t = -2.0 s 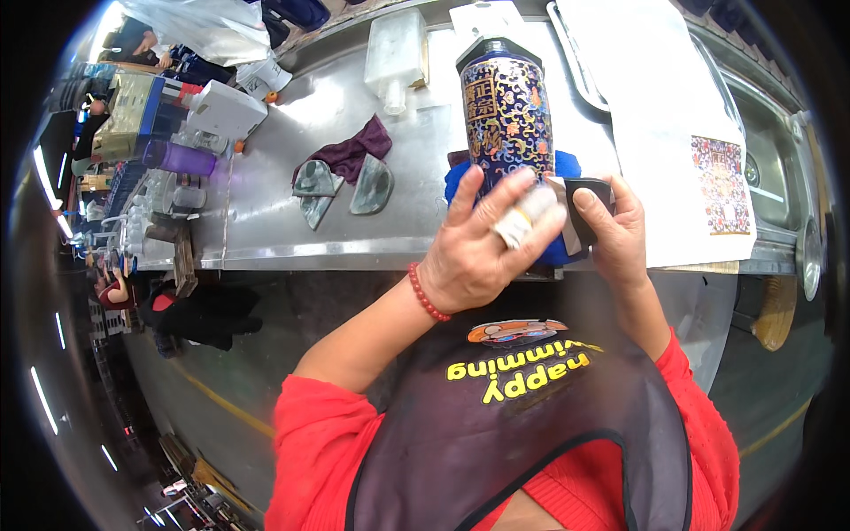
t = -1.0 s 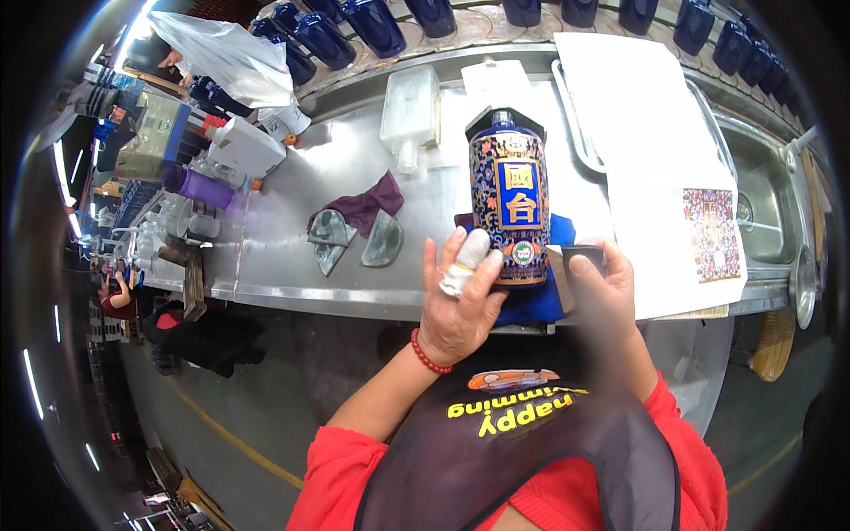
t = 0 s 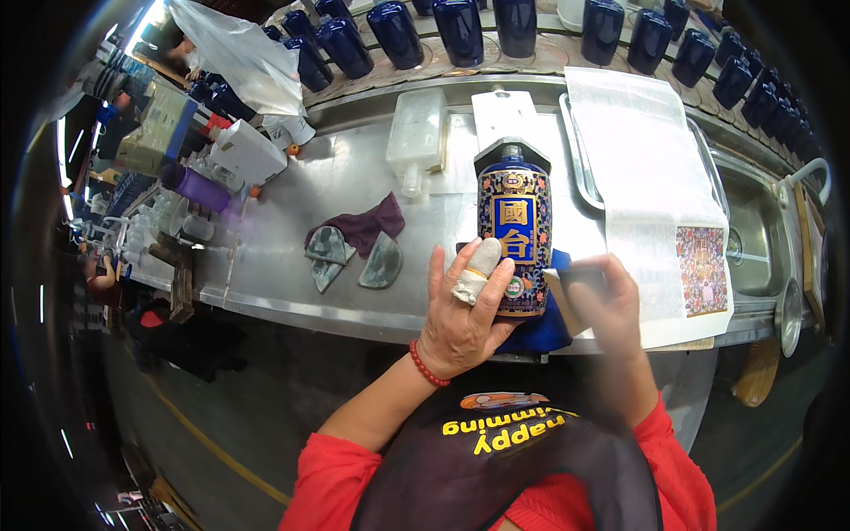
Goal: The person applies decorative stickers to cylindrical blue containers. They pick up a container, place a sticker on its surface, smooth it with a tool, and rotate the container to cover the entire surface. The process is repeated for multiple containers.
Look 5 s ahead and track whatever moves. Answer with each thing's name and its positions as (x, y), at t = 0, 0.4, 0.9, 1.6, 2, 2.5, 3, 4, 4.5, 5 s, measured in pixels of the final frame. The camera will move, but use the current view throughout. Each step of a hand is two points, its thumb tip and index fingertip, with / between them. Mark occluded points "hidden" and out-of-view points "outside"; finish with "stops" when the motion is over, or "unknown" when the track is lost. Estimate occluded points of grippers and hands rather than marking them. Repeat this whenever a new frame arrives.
blue bottle with ornate decal: (514, 232) (516, 238) (513, 236) (515, 227) (515, 234) (514, 238) (504, 245) (496, 264) (460, 290) (432, 303)
black scraper card: (571, 295) (524, 181) (592, 263) (565, 285) (576, 292) (594, 293) hidden hidden hidden (531, 331)
left hand: (518, 315)/(511, 262) (524, 314)/(523, 268) (502, 315)/(488, 264) (520, 315)/(535, 271) (503, 277)/(485, 208) (492, 203)/(486, 167) (502, 227)/(493, 184) (490, 170)/(501, 185) (394, 198)/(416, 194) (353, 238)/(369, 241)
right hand: (565, 285)/(571, 281) (523, 178)/(525, 167) (589, 246)/(588, 233) (564, 273)/(564, 267) (575, 283)/(576, 272) (593, 286)/(594, 274) (583, 254)/(559, 222) (517, 335)/(544, 282) (500, 352)/(540, 299) (500, 342)/(501, 337)

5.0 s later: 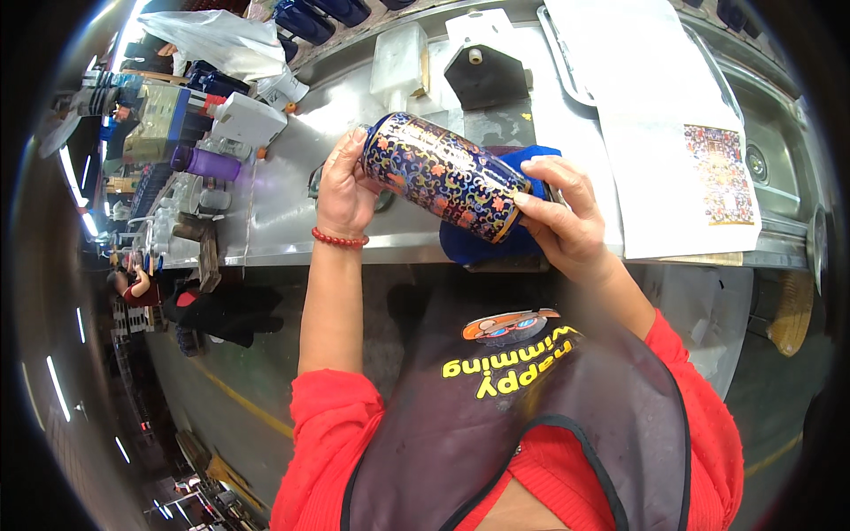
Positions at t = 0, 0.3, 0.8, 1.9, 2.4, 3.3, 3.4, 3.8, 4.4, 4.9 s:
blue bottle with ornate decal: (442, 177) (448, 179) (443, 188) (397, 211) (287, 315) (403, 493) (406, 487) (414, 469) (408, 465) (408, 465)
blue bottle with ornate decal: hidden hidden hidden hidden (459, 458) (459, 458) (459, 458) (458, 457) (456, 457) (449, 477)
black scraper card: (552, 194) (558, 205) (551, 216) (540, 215) (324, 340) (398, 253) (398, 247) (412, 234) (408, 248) (395, 275)
left hand: (356, 131)/(373, 132) (360, 132)/(374, 136) (357, 144)/(371, 144) (322, 178)/(337, 178) (230, 443)/(234, 438) (428, 474)/(430, 482) (431, 470)/(434, 477) (438, 451)/(443, 458) (466, 450)/(466, 457) (464, 474)/(464, 480)
right hand: (522, 215)/(519, 197) (525, 221)/(529, 206) (521, 231)/(516, 221) (513, 232)/(515, 235) (322, 334)/(300, 337) (401, 257)/(381, 266) (404, 251)/(383, 258) (417, 235)/(397, 243) (414, 249)/(398, 256) (396, 279)/(389, 284)

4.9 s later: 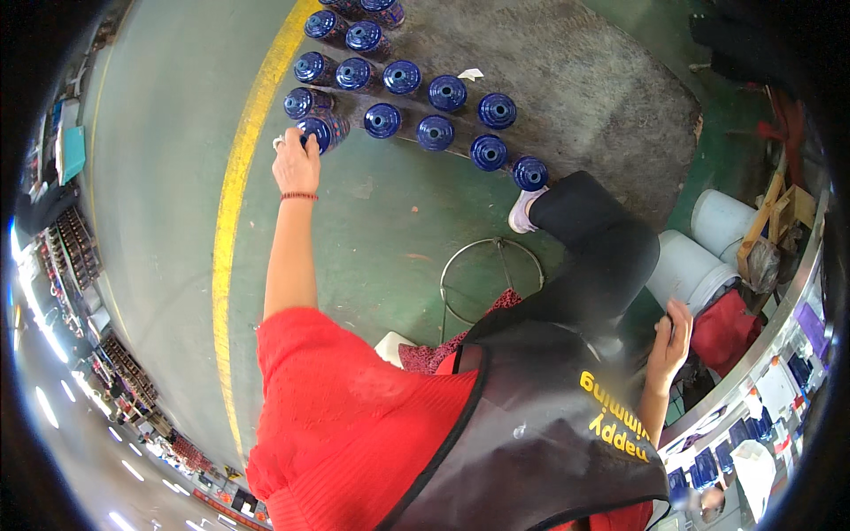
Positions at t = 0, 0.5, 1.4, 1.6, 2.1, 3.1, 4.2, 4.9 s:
blue bottle with ornate decal: (321, 133) (502, 329) (678, 477) (687, 487) (690, 489) (690, 501) outside (630, 500)
black scraper card: (668, 332) (574, 295) (649, 397) (655, 406) (670, 406) hidden (686, 434) (580, 509)
left hand: (313, 136)/(300, 133) (338, 308)/(320, 282) (505, 404)/(520, 335) (526, 431)/(543, 362) (516, 439)/(538, 399) (534, 472)/(545, 406) outside/(760, 440) (668, 494)/(660, 484)
right hand: (664, 319)/(667, 302) (571, 285)/(565, 240) (645, 392)/(666, 361) (672, 394)/(673, 365) (664, 400)/(686, 382) (676, 404)/(687, 376) (671, 432)/(717, 416) (587, 519)/(601, 495)

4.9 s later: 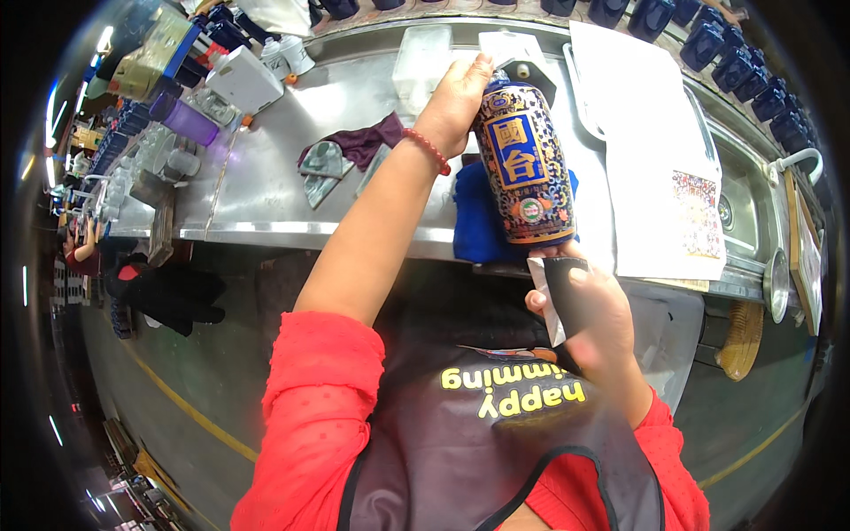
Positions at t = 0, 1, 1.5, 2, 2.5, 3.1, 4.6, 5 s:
blue bottle with ornate decal: (523, 162) (525, 142) stops
black scraper card: (558, 295) (607, 233) (568, 221) (551, 218) (535, 244) (586, 228) (561, 201) (558, 220)
left hand: (483, 51)/(499, 67) (524, 227)/(484, 141) (527, 226)/(485, 142) (523, 228)/(479, 145) (523, 227)/(478, 145) (511, 234)/(540, 238) (499, 233)/(524, 228) (493, 220)/(489, 149)
right hand: (573, 269)/(548, 231) (597, 226)/(594, 204) (574, 230)/(578, 214) (564, 237)/(566, 226) (557, 250)/(554, 238) (577, 231)/(586, 215) (562, 186)/(559, 180) (560, 240)/(563, 223)

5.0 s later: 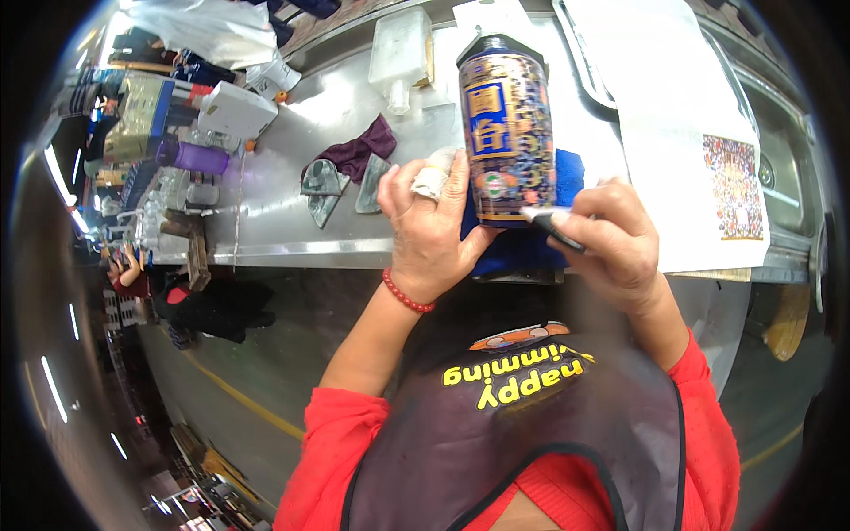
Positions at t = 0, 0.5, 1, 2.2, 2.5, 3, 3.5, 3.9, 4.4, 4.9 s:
blue bottle with ornate decal: (507, 135) (494, 138) (492, 139) (506, 132) (500, 148) (394, 219) (300, 456) (373, 498) (438, 467) (439, 459)
black scraper card: (552, 227) (565, 241) (559, 239) hidden hidden hidden (378, 327) (370, 336) (377, 308) (386, 305)
left hand: (490, 223)/(466, 151) (516, 233)/(464, 139) (527, 230)/(461, 129) (473, 39)/(516, 62) (477, 51)/(494, 70) (301, 161)/(322, 155) (265, 459)/(260, 452) (383, 496)/(380, 503) (445, 467)/(449, 474) (444, 454)/(450, 463)
right hand: (560, 247)/(555, 234) (563, 248)/(567, 230) (562, 251)/(566, 235) (562, 243)/(573, 178) (548, 243)/(561, 176) (493, 259)/(499, 167) (386, 351)/(332, 311) (382, 343)/(345, 340) (386, 311)/(360, 309) (396, 306)/(372, 305)

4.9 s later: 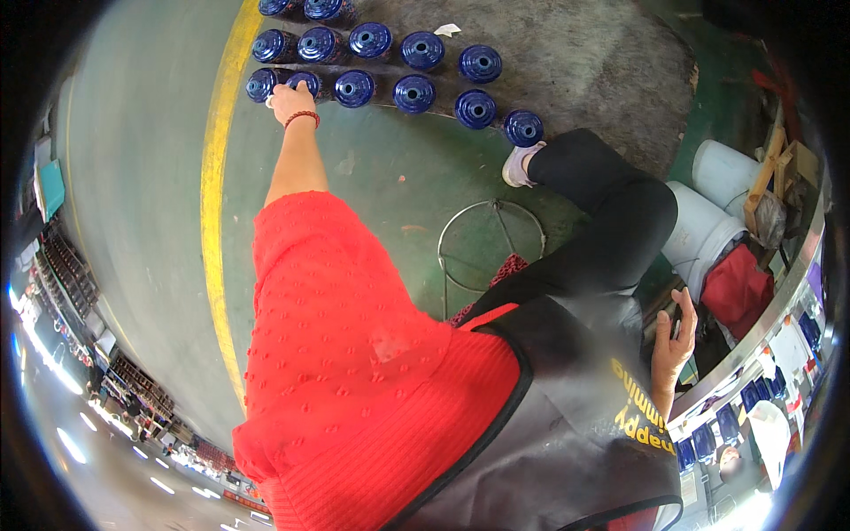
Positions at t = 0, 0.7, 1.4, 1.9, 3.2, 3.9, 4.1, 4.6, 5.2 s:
blue bottle with ornate decal: (355, 89) (357, 90) (505, 250) (599, 320) (651, 368) (664, 366) (663, 371) (662, 369) (681, 379)
black scraper card: (675, 323) (672, 313) (601, 285) (656, 364) (652, 398) (649, 398) (647, 396) (643, 397) (654, 405)
left hand: (304, 83)/(285, 90) (357, 92)/(340, 89) (360, 273)/(352, 247) (432, 292)/(449, 257) (630, 363)/(630, 300) (675, 363)/(686, 325) (673, 377)/(688, 341) (700, 365)/(701, 324) (717, 390)/(730, 336)
right hand: (664, 314)/(684, 289) (664, 304)/(681, 279) (587, 294)/(592, 245) (649, 368)/(670, 325) (670, 393)/(668, 353) (675, 390)/(666, 350) (670, 388)/(663, 350) (668, 386)/(657, 353) (672, 395)/(674, 362)

